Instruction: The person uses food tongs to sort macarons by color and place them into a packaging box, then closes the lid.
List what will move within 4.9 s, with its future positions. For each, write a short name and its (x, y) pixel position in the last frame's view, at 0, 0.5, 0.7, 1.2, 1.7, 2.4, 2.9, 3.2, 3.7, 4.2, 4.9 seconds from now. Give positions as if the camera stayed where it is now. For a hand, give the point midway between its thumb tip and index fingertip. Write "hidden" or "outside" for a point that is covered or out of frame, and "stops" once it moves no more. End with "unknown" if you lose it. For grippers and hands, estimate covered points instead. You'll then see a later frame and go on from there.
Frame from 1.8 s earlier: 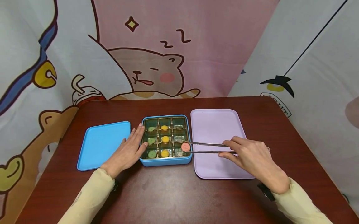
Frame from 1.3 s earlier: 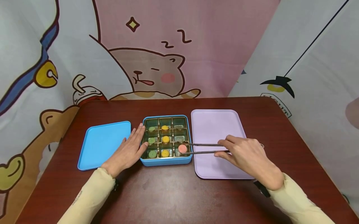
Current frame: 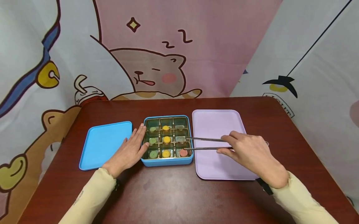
metal food tongs: (224, 144) (251, 141) (262, 143) (277, 147) (285, 153) (286, 153) (283, 153) (282, 152) (272, 152) (273, 155) (271, 156)
pink macaron: hidden (240, 149) (240, 149) (240, 149) (240, 149) (240, 149) (240, 149) (239, 148) (230, 148) stops
right hand: (225, 146) (257, 146) (268, 148) (282, 153) (286, 156) (286, 156) (284, 155) (284, 155) (271, 155) (273, 160) (270, 159)

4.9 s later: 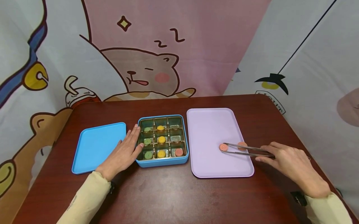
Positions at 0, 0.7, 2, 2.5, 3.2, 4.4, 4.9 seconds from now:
metal food tongs: (265, 152) (258, 150) (228, 135) (219, 132) (213, 132) (218, 133) (234, 143)
pink macaron: (223, 147) (218, 145) (189, 133) (181, 133) (177, 134) (177, 140) (177, 140)
right hand: (264, 156) (257, 153) (229, 137) (219, 135) (213, 134) (218, 136) (237, 145)

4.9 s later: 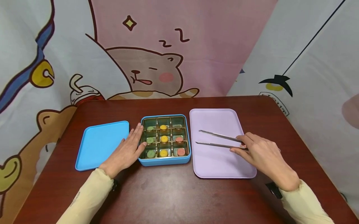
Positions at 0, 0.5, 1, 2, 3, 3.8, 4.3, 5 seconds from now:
metal food tongs: (237, 144) (258, 148) (277, 153) (290, 157) (271, 154) (271, 154) (264, 149) (246, 140)
pink macaron: (243, 147) (243, 147) (243, 147) (245, 147) (228, 147) (228, 146) (221, 143) (206, 135)
right hand: (240, 146) (261, 153) (279, 156) (289, 159) (269, 157) (268, 156) (263, 152) (247, 143)

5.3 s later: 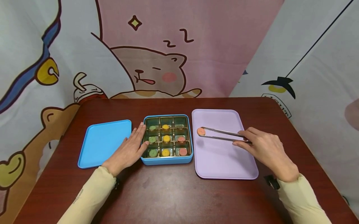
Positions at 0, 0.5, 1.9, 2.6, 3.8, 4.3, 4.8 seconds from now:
metal food tongs: (241, 138) (232, 131) (215, 122) (217, 124) (271, 143) (277, 148) (278, 149)
pink macaron: (201, 131) (193, 125) (181, 122) (178, 126) stops
right hand: (242, 141) (233, 134) (215, 125) (218, 126) (275, 145) (282, 152) (283, 156)

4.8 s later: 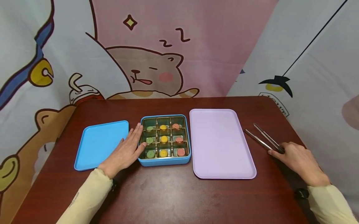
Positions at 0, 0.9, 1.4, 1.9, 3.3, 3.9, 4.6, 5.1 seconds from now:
blue square box lid: (102, 145) (102, 145) (102, 145) (102, 145) (102, 145) (98, 148) (96, 128) (118, 113)
right hand: (281, 154) (260, 141) (227, 140) (201, 145) unknown

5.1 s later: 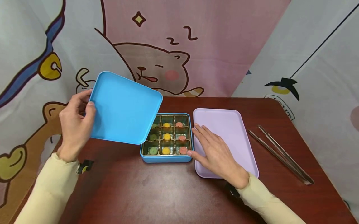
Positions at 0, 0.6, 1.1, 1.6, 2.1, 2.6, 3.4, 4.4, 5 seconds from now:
blue square box lid: (123, 108) (160, 100) (169, 100) (172, 98) (176, 98) (174, 103) (171, 120) (169, 133) (167, 134)
left hand: (95, 96) (133, 88) (143, 89) (147, 92) (148, 99) (142, 105) (146, 123) (151, 140) (151, 141)
right hand: (194, 140) (193, 124) (200, 113) (202, 110) (208, 107) (210, 109) (205, 123) (195, 143) (192, 144)

